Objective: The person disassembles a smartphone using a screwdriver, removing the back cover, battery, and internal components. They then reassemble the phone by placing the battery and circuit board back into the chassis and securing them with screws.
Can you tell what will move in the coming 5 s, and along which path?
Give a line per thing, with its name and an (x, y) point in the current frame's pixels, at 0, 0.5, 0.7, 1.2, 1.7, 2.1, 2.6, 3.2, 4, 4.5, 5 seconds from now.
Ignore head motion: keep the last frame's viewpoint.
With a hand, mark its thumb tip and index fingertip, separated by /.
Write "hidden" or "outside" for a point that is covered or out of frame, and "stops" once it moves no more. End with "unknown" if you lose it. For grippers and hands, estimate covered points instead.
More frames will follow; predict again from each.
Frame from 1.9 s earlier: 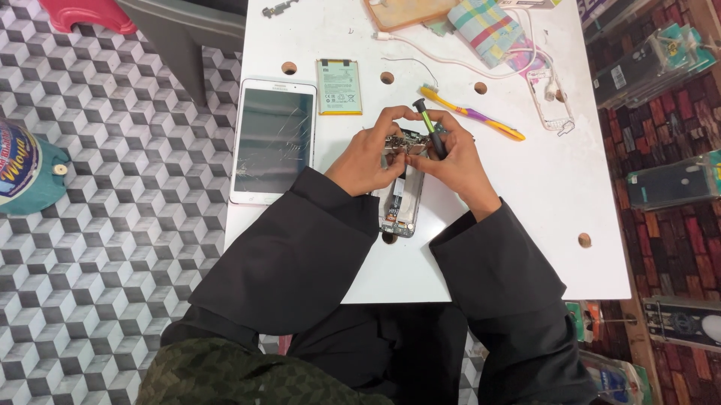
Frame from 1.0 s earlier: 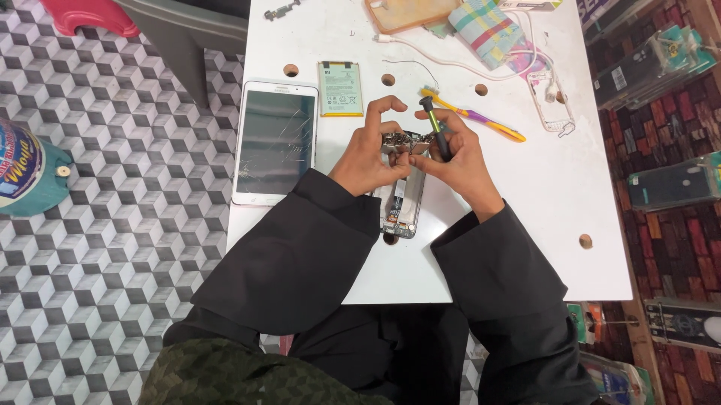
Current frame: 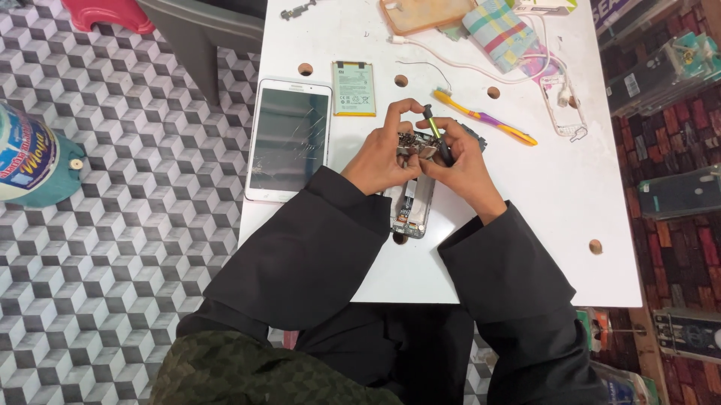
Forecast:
left hand: (413, 158)/(417, 109) (412, 163)/(420, 110) (412, 164)/(421, 113) (410, 159)/(412, 101) (415, 163)/(418, 105) (420, 157)/(417, 103) (416, 162)/(420, 109) (415, 150)/(416, 103) (410, 141)/(415, 105) (414, 139)/(418, 118) (409, 129)/(412, 124)
right hand: (419, 162)/(419, 126) (420, 165)/(419, 128) (421, 166)/(419, 128) (421, 164)/(419, 124) (422, 169)/(418, 128) (424, 164)/(421, 128) (424, 166)/(420, 129) (427, 151)/(423, 126) (423, 155)/(422, 136) (427, 151)/(429, 135) (427, 150)/(428, 133)

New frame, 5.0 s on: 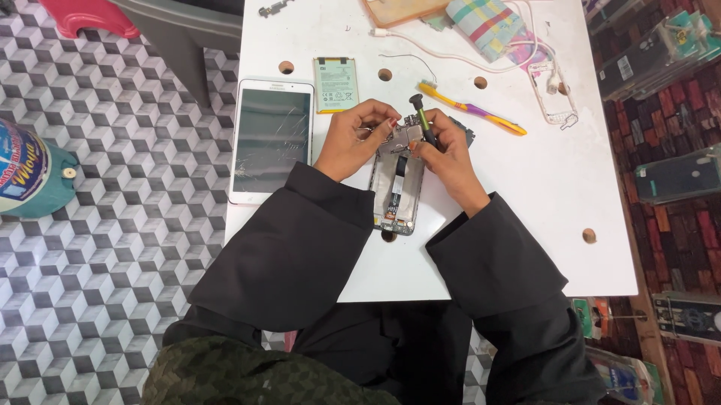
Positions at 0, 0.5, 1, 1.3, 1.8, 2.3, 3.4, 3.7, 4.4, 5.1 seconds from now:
black and green screwdriver: (425, 121) (423, 122) (422, 121) (424, 120) (425, 122) (437, 117) (426, 127) (428, 126) (446, 112) (437, 119)
phone circuit board: (398, 135) (394, 135) (394, 137) (394, 136) (394, 134) (344, 109) (346, 112) (377, 123) (408, 133) (407, 144)
left hand: (393, 125)/(395, 119) (389, 125)/(394, 114) (390, 123)/(394, 123) (383, 110)/(393, 121) (390, 125)/(384, 97) (344, 104)/(331, 77) (347, 124)/(348, 72) (377, 136)/(377, 78) (400, 171)/(400, 144) (396, 160)/(395, 152)
right hand: (412, 145)/(413, 128) (412, 146)/(412, 128) (413, 144)/(412, 126) (413, 143)/(412, 127) (411, 141)/(412, 127) (423, 130)/(422, 119) (424, 135)/(417, 124) (420, 135)/(414, 125) (425, 130)/(425, 119) (426, 135)/(425, 127)

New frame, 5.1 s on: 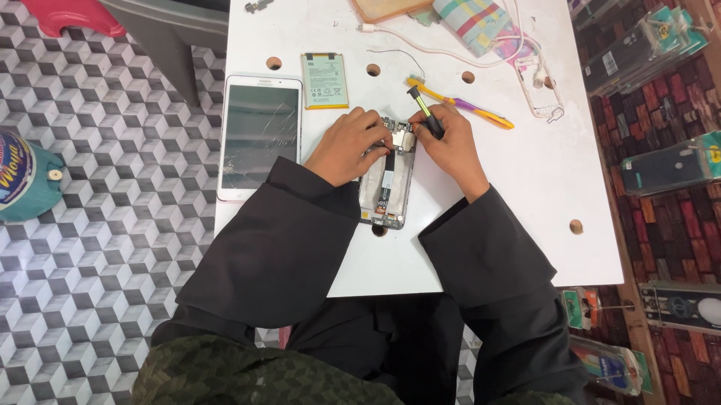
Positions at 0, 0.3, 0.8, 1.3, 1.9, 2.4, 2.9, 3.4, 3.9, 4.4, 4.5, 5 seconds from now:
black and green screwdriver: (427, 114) (432, 109) (417, 128) (402, 164) (401, 165) (401, 163) (404, 161) (446, 166) (433, 161) (433, 151) (435, 146) (422, 132)
phone battery with yellow edge: (324, 80) (324, 80) (327, 82) (329, 89) (337, 103) (337, 105) (351, 99) (402, 158) (390, 166) (385, 177) stops
left hand: (386, 155)/(386, 147) (373, 135)/(381, 129) (319, 102)/(318, 85) (340, 122)/(333, 95) (349, 134)/(334, 96) (354, 134)/(330, 82) (361, 136)/(347, 81) (404, 187)/(406, 135) (389, 196)/(396, 140) (385, 195)/(390, 153) (383, 191)/(391, 153) (382, 156)/(386, 148)
right hand: (416, 129)/(414, 121) (424, 121)/(420, 114) (420, 131)/(412, 121) (413, 167)/(381, 152) (412, 168)/(378, 158) (408, 168)/(384, 160) (399, 168)/(384, 154) (421, 193)/(417, 178) (412, 192)/(411, 179) (407, 178)/(407, 157) (407, 171)/(408, 150) (405, 146)/(404, 138)

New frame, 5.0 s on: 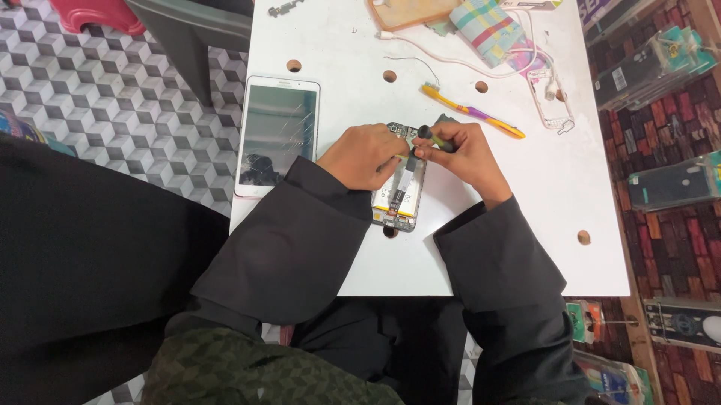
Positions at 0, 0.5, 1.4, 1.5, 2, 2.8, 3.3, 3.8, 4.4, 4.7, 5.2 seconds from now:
black and green screwdriver: (436, 139) (423, 143) (418, 138) (426, 132) (432, 126) (421, 133) (421, 134) (421, 132) (426, 127) (428, 123) (431, 121)
left hand: (396, 161)/(400, 154) (398, 162)/(393, 153) (398, 164)/(394, 152) (399, 163)/(394, 149) (396, 167)/(404, 154) (399, 166)/(397, 155) (404, 170)/(390, 157) (407, 176)/(398, 156) (405, 173)/(398, 153) (406, 172)/(397, 150) (407, 171)/(402, 138)
right hand: (418, 153)/(418, 144) (413, 156)/(409, 148) (414, 150)/(408, 137) (417, 143)/(409, 131) (423, 132)/(417, 129) (416, 140)/(413, 130) (413, 143)/(411, 132) (413, 146)/(412, 130) stops

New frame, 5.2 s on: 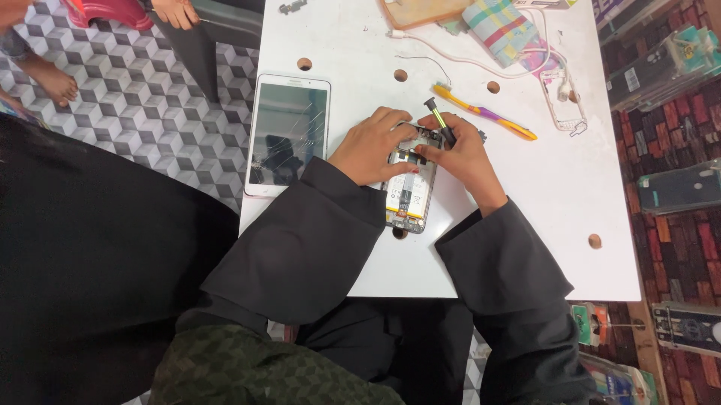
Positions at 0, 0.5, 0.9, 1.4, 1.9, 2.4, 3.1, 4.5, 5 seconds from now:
black and green screwdriver: (440, 121) (439, 120) (432, 113) (431, 111) (434, 111) (435, 110) (433, 110) (437, 121) (431, 136)
left hand: (416, 171)/(412, 137) (414, 171)/(407, 146) (411, 174)/(393, 156) (412, 172)/(390, 161) (411, 174)/(408, 153) (410, 173)/(410, 155) (419, 183)/(410, 155) (417, 187)/(411, 154) (415, 182)/(410, 147)
right hand: (420, 151)/(423, 127) (418, 154)/(421, 127) (416, 153)/(419, 121) (414, 154)/(418, 123) (420, 149)/(420, 122) (426, 139)/(421, 120) (422, 136)/(419, 119) (428, 159)/(428, 136) (431, 160)/(428, 148)

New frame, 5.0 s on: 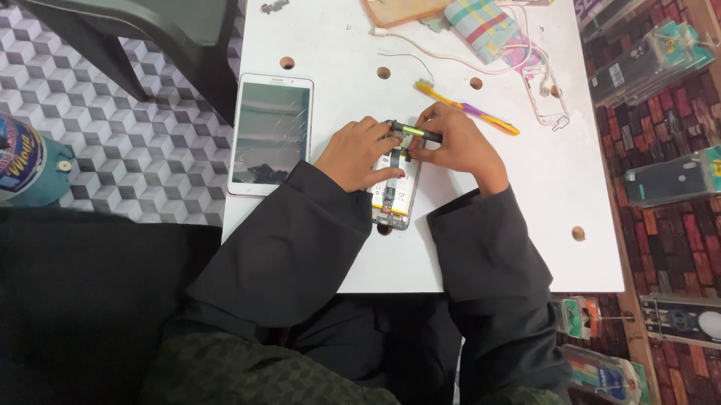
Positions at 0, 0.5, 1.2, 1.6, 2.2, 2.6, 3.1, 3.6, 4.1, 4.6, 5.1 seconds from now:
black and green screwdriver: (416, 132) (413, 132) (414, 130) (415, 120) stops
left hand: (401, 179)/(395, 144) (400, 175)/(396, 145) (396, 170)/(398, 152) (396, 169)/(399, 150) (396, 167)/(404, 151) (397, 173)/(404, 149) (404, 153)/(407, 149) (398, 159)/(402, 154) (402, 158)/(408, 155) (400, 154)/(403, 152) (399, 141)/(396, 139)
right hand: (416, 156)/(413, 144) (415, 150)/(418, 144) (416, 152)/(414, 143) (414, 149)/(417, 143) (417, 146)/(420, 142) (416, 144)/(417, 138) (420, 144)/(420, 139) (420, 145)/(420, 139) (417, 141)/(418, 135) (418, 149)/(420, 133) (414, 150)/(417, 134)

